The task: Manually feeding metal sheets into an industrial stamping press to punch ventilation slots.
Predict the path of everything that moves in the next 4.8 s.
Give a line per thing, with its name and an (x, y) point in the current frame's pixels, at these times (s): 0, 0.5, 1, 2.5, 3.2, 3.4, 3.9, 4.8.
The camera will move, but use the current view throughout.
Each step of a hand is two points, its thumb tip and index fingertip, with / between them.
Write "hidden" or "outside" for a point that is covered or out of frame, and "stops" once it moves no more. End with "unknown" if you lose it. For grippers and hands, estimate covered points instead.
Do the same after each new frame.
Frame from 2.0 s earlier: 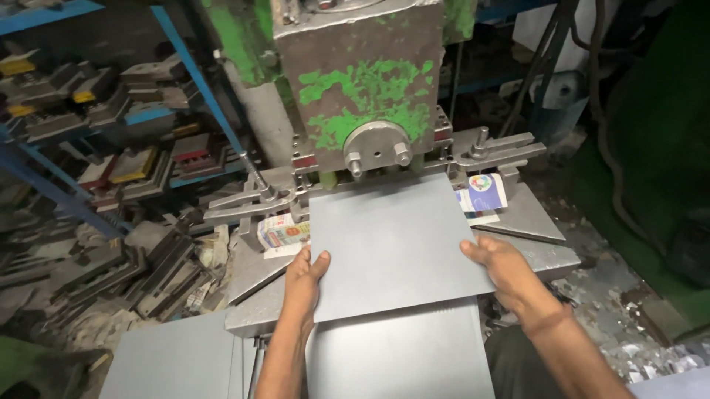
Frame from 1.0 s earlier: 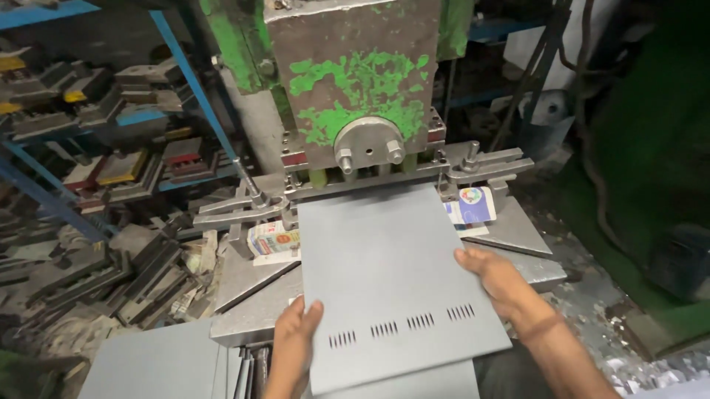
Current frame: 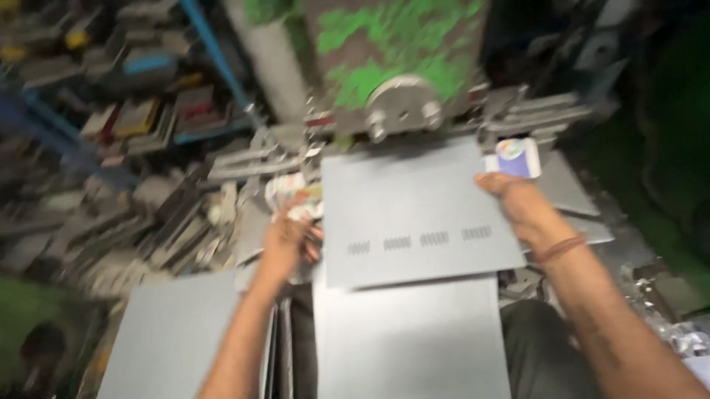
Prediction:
grey metal sheet: (419, 208) (420, 277) (406, 334) stops
grey metal sheet: (177, 338) (177, 338) outside outside (381, 314) (431, 262) (416, 222) (419, 203)
left hand: (300, 215)/(295, 201) outside outside outside (301, 364)/(313, 350) (334, 296)/(350, 294) (319, 248)/(328, 240) (327, 211)/(339, 216)
right hand: (484, 176)/(482, 181) (499, 278)/(492, 283) (434, 358)/(427, 331) outside (482, 319)/(461, 308) (516, 276)/(495, 268) (487, 210)/(472, 204) (477, 176)/(483, 171)

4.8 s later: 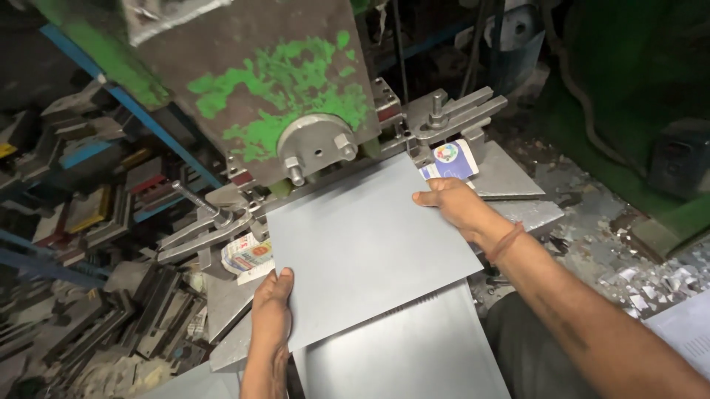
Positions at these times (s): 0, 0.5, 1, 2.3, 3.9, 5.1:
grey metal sheet: (366, 246) (367, 282) outside (369, 238) (398, 370) (398, 370)
grey metal sheet: (200, 388) (200, 388) (200, 388) (200, 388) hidden (376, 245)
left hand: (286, 274)/(301, 273) (295, 319)/(298, 305) (255, 331)/(257, 313) (292, 269)/(302, 261) unknown
right hand: (420, 198)/(427, 187) (444, 254)/(445, 249) (389, 320)/(401, 328) (427, 189)/(423, 184) (396, 356)/(376, 368) (435, 212)/(435, 212)

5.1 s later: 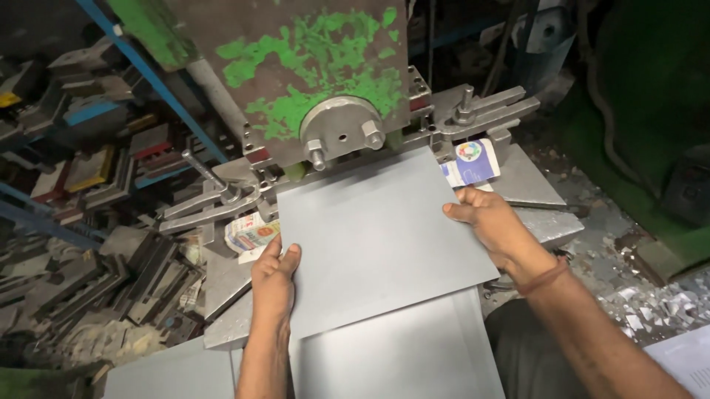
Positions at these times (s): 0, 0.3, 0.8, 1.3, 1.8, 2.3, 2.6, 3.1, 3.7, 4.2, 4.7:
grey metal sheet: (379, 238) (377, 247) outside (380, 286) (378, 240) (368, 245) (350, 265) (390, 365) stops
grey metal sheet: (169, 375) (169, 375) (169, 375) (169, 375) (169, 375) (169, 375) (169, 375) outside (311, 365) (395, 241) (384, 235)
left hand: (297, 251)/(289, 234) (293, 256)/(288, 244) (295, 322)/(303, 308) (309, 332)/(304, 315) (299, 273)/(304, 258) (270, 276)/(268, 257) outside outside outside (307, 256)/(318, 257) (298, 241)/(308, 234)
right hand: (449, 211)/(449, 211) (452, 222)/(458, 208) (389, 331)/(377, 271) (460, 242)/(447, 248) (442, 198)/(432, 197) (448, 195)/(453, 186) (454, 216)/(451, 219) (477, 340)/(473, 313) (414, 342)/(388, 347) (465, 224)/(465, 223) (452, 201)/(446, 189)

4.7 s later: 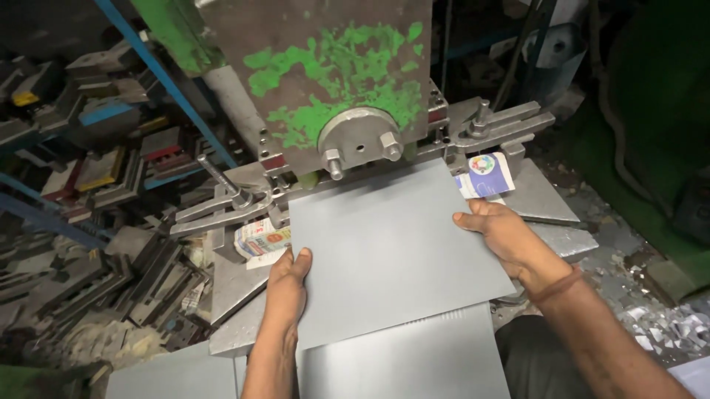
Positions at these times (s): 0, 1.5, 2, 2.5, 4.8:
grey metal sheet: (390, 249) (391, 245) (408, 239) (414, 242) (412, 386)
grey metal sheet: (172, 375) (172, 375) (172, 375) (172, 375) outside
left hand: (305, 253)/(315, 247) (305, 283)/(318, 275) (312, 282)/(320, 268) outside unknown
right hand: (462, 221)/(456, 207) (470, 215)/(459, 215) (478, 206)/(479, 206) (458, 224)/(454, 222) outside

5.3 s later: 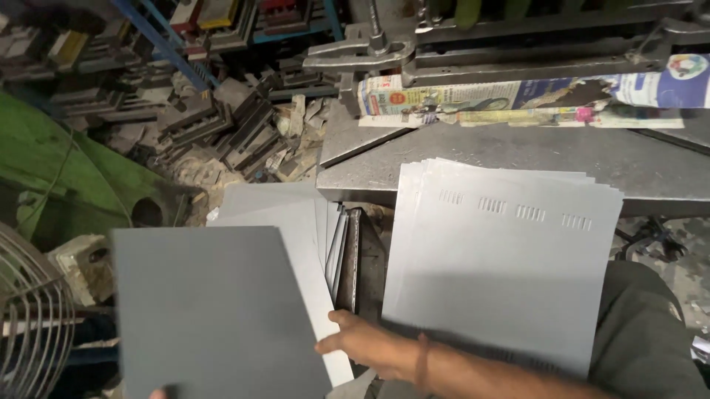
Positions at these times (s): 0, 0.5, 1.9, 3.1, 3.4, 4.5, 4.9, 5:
grey metal sheet: (348, 277) (422, 244) (576, 107) (528, 236) (560, 151) (546, 120) (532, 156) (516, 208)
right hand: (324, 348)/(333, 318) (534, 267)/(516, 246) (648, 92)/(645, 93) (560, 203)/(551, 191) (667, 163)/(634, 171) (666, 99)/(637, 101) (671, 190)/(641, 177) (637, 246)/(639, 223)

